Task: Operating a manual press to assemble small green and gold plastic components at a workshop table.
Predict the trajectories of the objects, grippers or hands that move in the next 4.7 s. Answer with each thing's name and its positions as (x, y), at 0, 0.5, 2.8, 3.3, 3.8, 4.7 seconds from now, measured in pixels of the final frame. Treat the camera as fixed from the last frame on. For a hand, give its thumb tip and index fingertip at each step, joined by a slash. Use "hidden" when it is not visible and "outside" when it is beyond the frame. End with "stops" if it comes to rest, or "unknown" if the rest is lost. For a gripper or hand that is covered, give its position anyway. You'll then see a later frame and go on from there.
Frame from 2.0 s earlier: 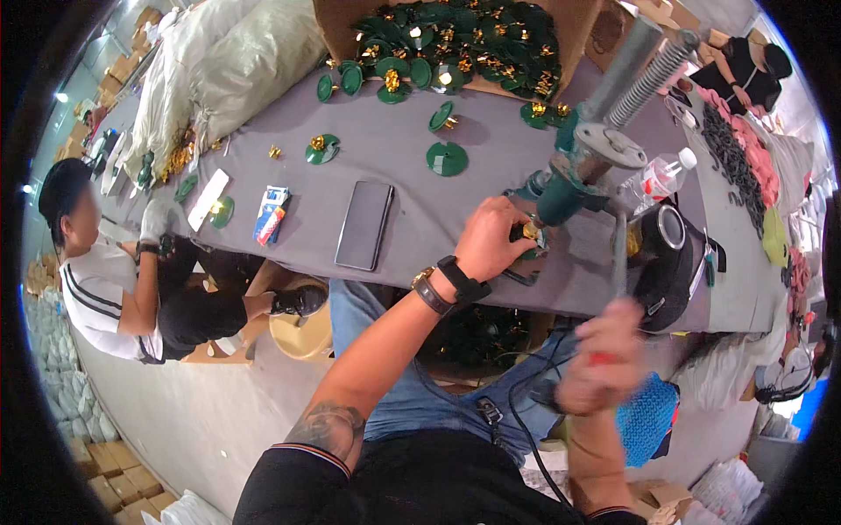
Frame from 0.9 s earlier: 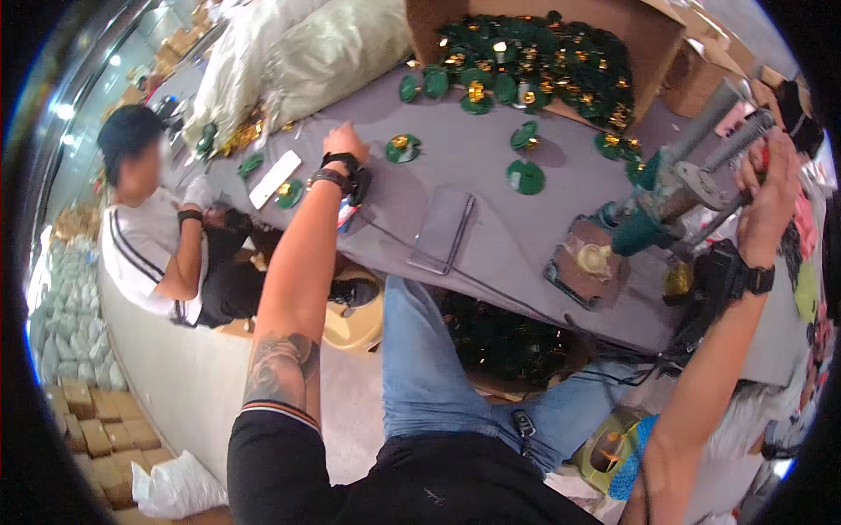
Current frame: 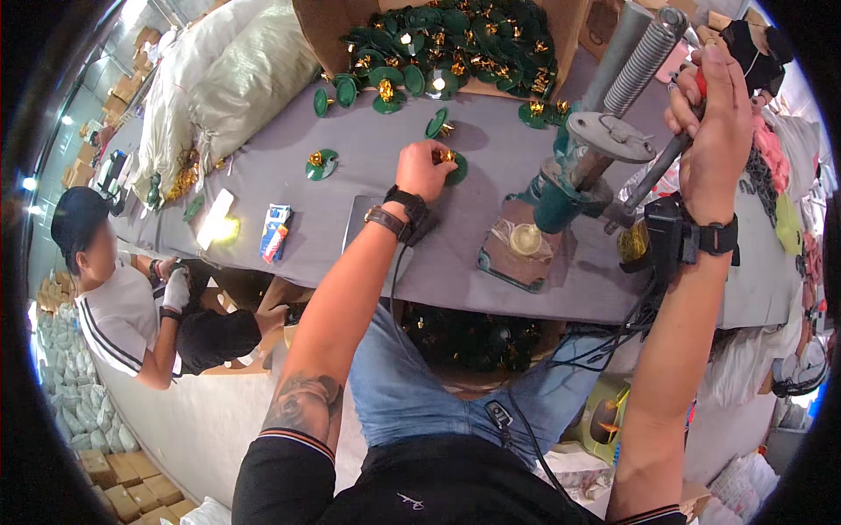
metal press lever with red knob: (661, 164) (658, 163) hidden hidden (656, 180) (655, 233)
small gold plastic cup: (447, 156) (440, 158) (453, 168) (460, 172) (475, 177) (527, 237)
green plastic disc: (453, 168) (453, 168) (453, 168) (453, 168) (468, 178) (526, 241)
left hand: (456, 165)/(449, 152) (448, 167)/(443, 154) (449, 163)/(446, 154) (452, 172)/(454, 158) (463, 187)/(461, 172) (528, 243)/(516, 226)

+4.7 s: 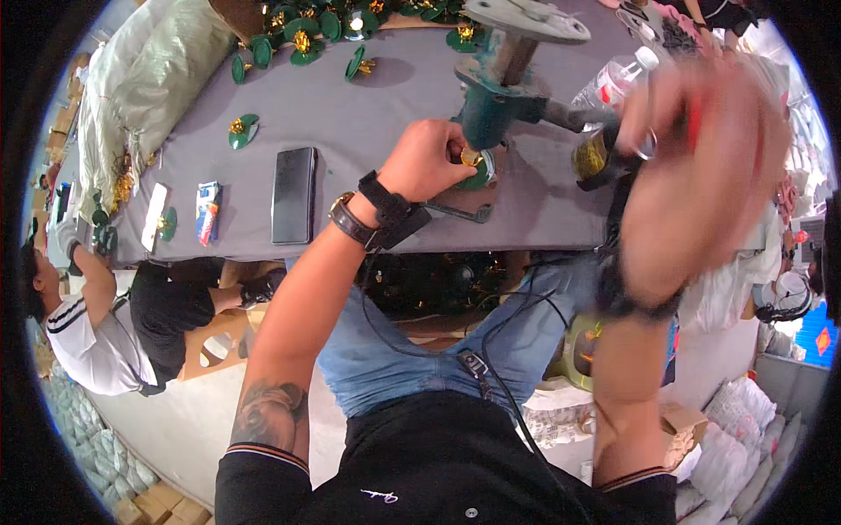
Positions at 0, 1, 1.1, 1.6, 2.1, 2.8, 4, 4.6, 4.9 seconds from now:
metal press lever with red knob: (631, 129) (621, 64) (615, 60) (623, 57) (627, 61) (611, 61) (627, 66) (605, 163) (627, 63)
green disc with gold cup: (359, 63) (363, 49) (363, 48) (471, 163) (480, 164) (461, 165) hidden hidden hidden
green disc with gold cup: (243, 130) (243, 130) (243, 130) (243, 130) (243, 130) (243, 130) (488, 165) (480, 166) (452, 266)
left hand: (476, 170)/(460, 153) (398, 87)/(410, 63) (371, 60)/(377, 50) (469, 168)/(465, 142) (479, 171)/(475, 148) (473, 171)/(465, 149) (492, 171)/(480, 151) (484, 170)/(476, 152) (447, 274)/(452, 247)
right hand: (698, 100)/(662, 112) outside outside outside outside outside outside (639, 245)/(632, 228) outside

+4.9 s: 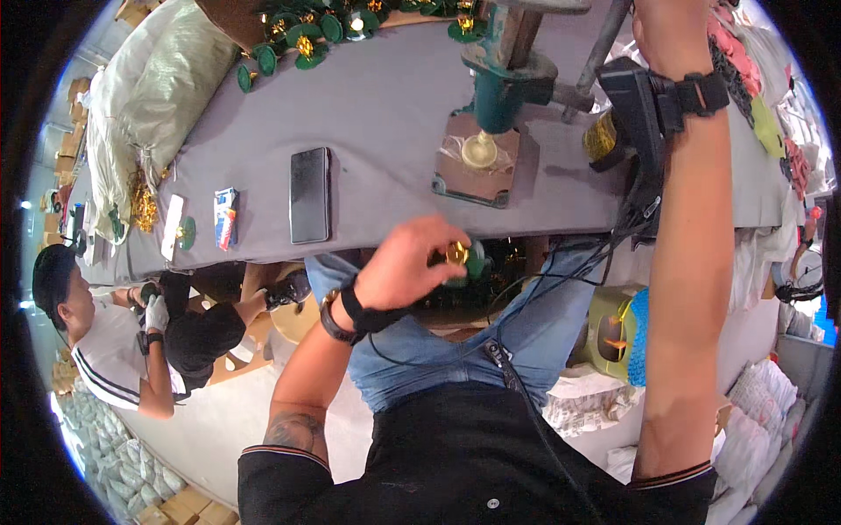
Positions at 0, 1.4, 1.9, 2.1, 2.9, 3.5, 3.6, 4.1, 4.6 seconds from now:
metal press lever with red knob: (606, 39) (592, 28) (616, 18) (604, 25) (612, 36) (601, 32) (611, 34) (572, 183) (606, 42)
bunch of green and gold parts: hidden outside (428, 37) (407, 63) (386, 63) stops
green disc with gold cup: hidden hidden hidden hidden (385, 179) (450, 164) (479, 158) (488, 158) (460, 237)
green disc with gold cup: hidden hidden hidden hidden (352, 176) (355, 192) stops
left hand: (460, 265)/(464, 238) outside (434, 23)/(430, 16) (426, 52)/(427, 31) (381, 194)/(384, 178) (458, 171)/(446, 155) (484, 164)/(472, 147) (499, 155)/(484, 139) (471, 236)/(460, 210)

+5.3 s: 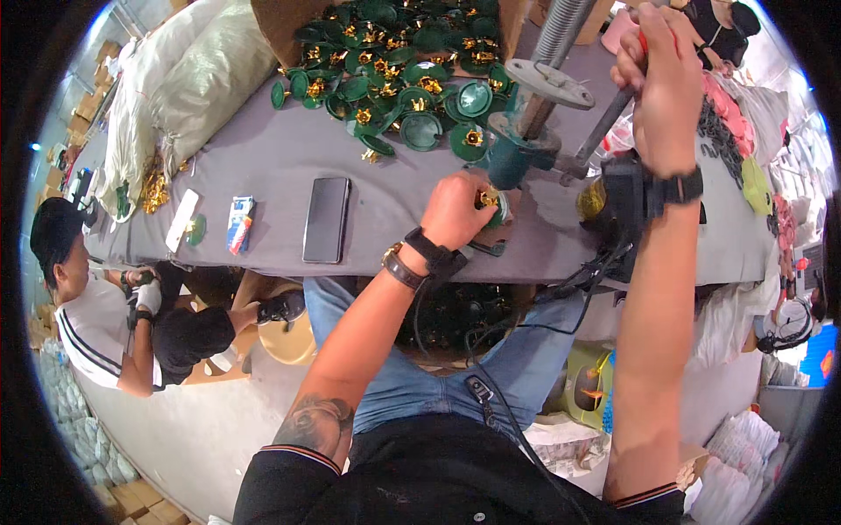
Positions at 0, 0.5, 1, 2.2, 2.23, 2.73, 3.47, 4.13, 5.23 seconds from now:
metal press lever with red knob: (607, 121) (608, 172) (620, 107) (600, 207) (587, 218) (614, 108) (607, 116) stops
green disc with gold cup: (491, 205) (486, 204) (443, 269) (443, 269) (443, 269) hidden hidden hidden hidden
green disc with gold cup: (374, 147) (374, 147) (374, 147) (492, 205) (493, 204) (481, 238) hidden hidden hidden
green disc with gold cup: (420, 130) (420, 130) (420, 130) (420, 130) (420, 130) (420, 130) (423, 182) (499, 206) (417, 234)
left hand: (497, 205)/(486, 190) (501, 205)/(489, 193) (389, 171)/(372, 158) (492, 206)/(482, 193) (495, 206)/(485, 194) (486, 244)/(473, 225) (432, 203)/(418, 191) (501, 208)/(490, 184) (430, 165)/(416, 135)
right hand: (663, 27)/(648, 28) (653, 145)/(649, 132) (655, 9)/(630, 11) (596, 224)/(588, 216) (557, 305)/(557, 300) (648, 9)/(635, 16) (644, 1)/(633, 11) (649, 10)/(644, 15) (646, 13)/(649, 17)

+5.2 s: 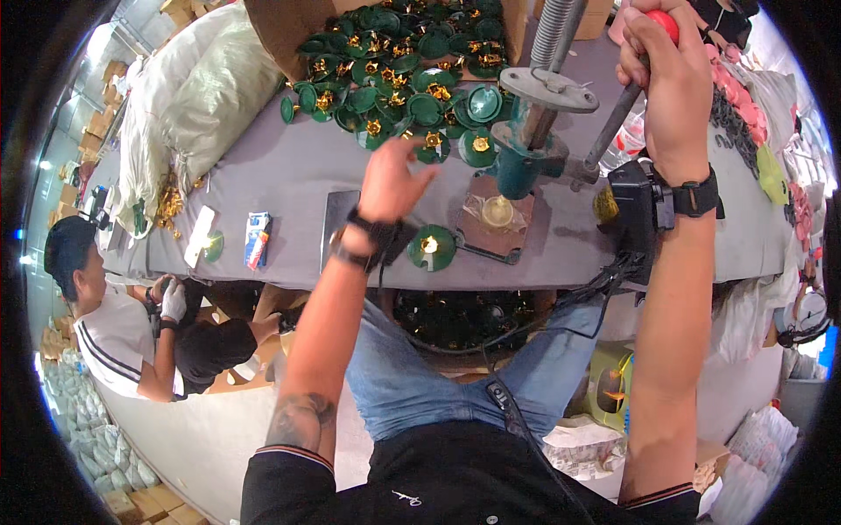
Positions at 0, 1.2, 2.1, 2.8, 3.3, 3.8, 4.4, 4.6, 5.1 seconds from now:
metal press lever with red knob: (615, 121) (617, 143) (613, 114) (585, 218) (610, 130) (592, 150) (608, 123) stops
green disc with gold cup: (432, 144) (497, 213) (436, 247) (436, 247) (436, 252) hidden hidden hidden hidden
green disc with gold cup: (480, 147) (480, 147) (486, 199) (496, 213) (449, 232) hidden hidden hidden hidden
handful of green and gold parts: hidden hidden hidden hidden hidden hidden (397, 106) (397, 120) (413, 149)
left hand: (440, 177)/(424, 147) (509, 211)/(497, 198) (487, 203)/(482, 189) (506, 217)/(494, 200) (449, 238)/(449, 218) (457, 334)/(466, 313) (413, 127)/(403, 74) (424, 140)/(414, 96) (428, 188)/(422, 177)
right hand: (640, 7)/(643, 11) (663, 100)/(667, 95) (626, 0)/(628, 6) (562, 299)/(567, 314) (630, 5)/(630, 12) outside/(619, 2) (636, 4)/(639, 7) (634, 15)/(626, 0) (634, 4)/(638, 7)

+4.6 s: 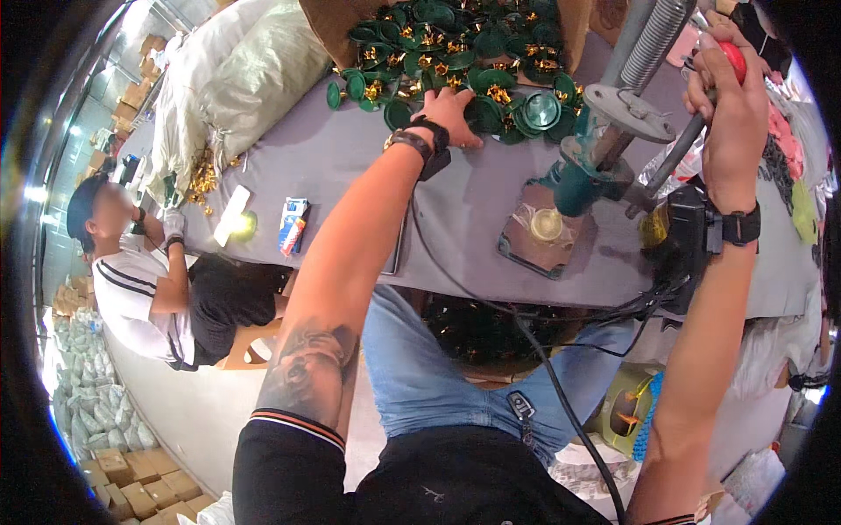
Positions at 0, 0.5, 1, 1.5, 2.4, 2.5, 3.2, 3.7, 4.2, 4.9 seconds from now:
metal press lever with red knob: (677, 151) (680, 157) (679, 156) (673, 175) (681, 156) (679, 156) (670, 236) (681, 155) stops
handful of green and gold parts: (453, 115) (472, 149) stops
green disc with gold cup: hidden (476, 189) (485, 248) (551, 224) (484, 285) stops
green disc with gold cup: hidden (509, 172) (509, 172) (509, 172) (509, 172) (509, 172) (554, 228) (554, 222) (519, 262) (519, 262)
green disc with gold cup: hidden hidden (445, 177) (445, 177) (445, 177) (445, 177) (445, 177) (445, 177) (452, 173) (550, 225)
left hand: (479, 140)/(472, 93) (482, 190)/(477, 179) (486, 259)/(482, 234) (556, 232)/(545, 208) (508, 207)/(499, 174) (508, 193)/(500, 161) (555, 231)/(545, 216) (557, 230)/(547, 215) (456, 181)/(446, 173) (552, 233)/(550, 214)
right hand: (711, 46)/(702, 28) (714, 36)/(717, 40) (713, 34)/(715, 36) (721, 86)/(720, 62) (725, 51)/(715, 41) (722, 48)/(712, 39) (666, 268)/(683, 259) (723, 63)/(718, 54) (715, 55)/(711, 39) (718, 59)/(714, 37)

